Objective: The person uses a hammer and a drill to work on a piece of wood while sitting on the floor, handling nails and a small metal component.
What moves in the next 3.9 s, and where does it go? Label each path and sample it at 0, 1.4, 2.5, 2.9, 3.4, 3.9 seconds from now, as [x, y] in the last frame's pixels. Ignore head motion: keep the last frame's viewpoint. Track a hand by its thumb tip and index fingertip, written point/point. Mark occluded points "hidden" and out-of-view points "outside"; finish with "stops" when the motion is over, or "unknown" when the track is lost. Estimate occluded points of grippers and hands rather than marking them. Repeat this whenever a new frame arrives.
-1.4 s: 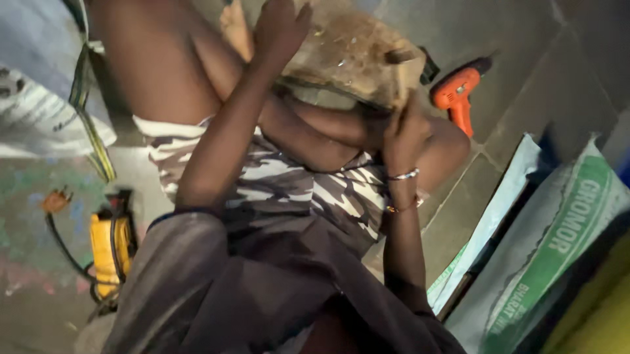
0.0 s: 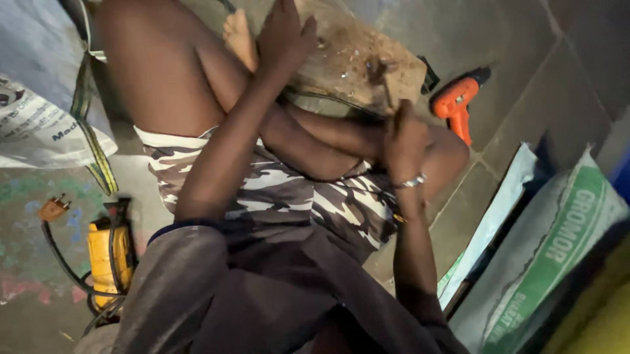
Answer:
wooden-handled hammer: [385, 88] [391, 96] [455, 76] [379, 96] [429, 102] [488, 192]
left hand: [313, 17]/[290, 0] [311, 19]/[291, 12] [310, 24]/[297, 22] [311, 24]/[299, 27] [316, 33]/[305, 30] [311, 18]/[300, 19]
right hand: [390, 108]/[399, 100] [397, 110]/[410, 97] [435, 126]/[443, 117] [378, 114]/[399, 101] [454, 143]/[475, 129] [411, 137]/[428, 123]

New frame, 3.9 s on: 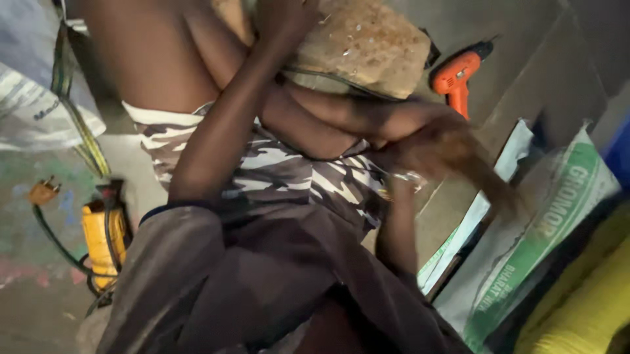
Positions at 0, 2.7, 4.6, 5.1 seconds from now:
wooden-handled hammer: [487, 180] [554, 149] [390, 97] [382, 102]
left hand: outside [310, 4]/outside [98, 45]/[84, 40] unknown
right hand: [412, 123]/[430, 110] [480, 117]/[480, 114] [375, 126]/[371, 124] [387, 119]/[367, 124]

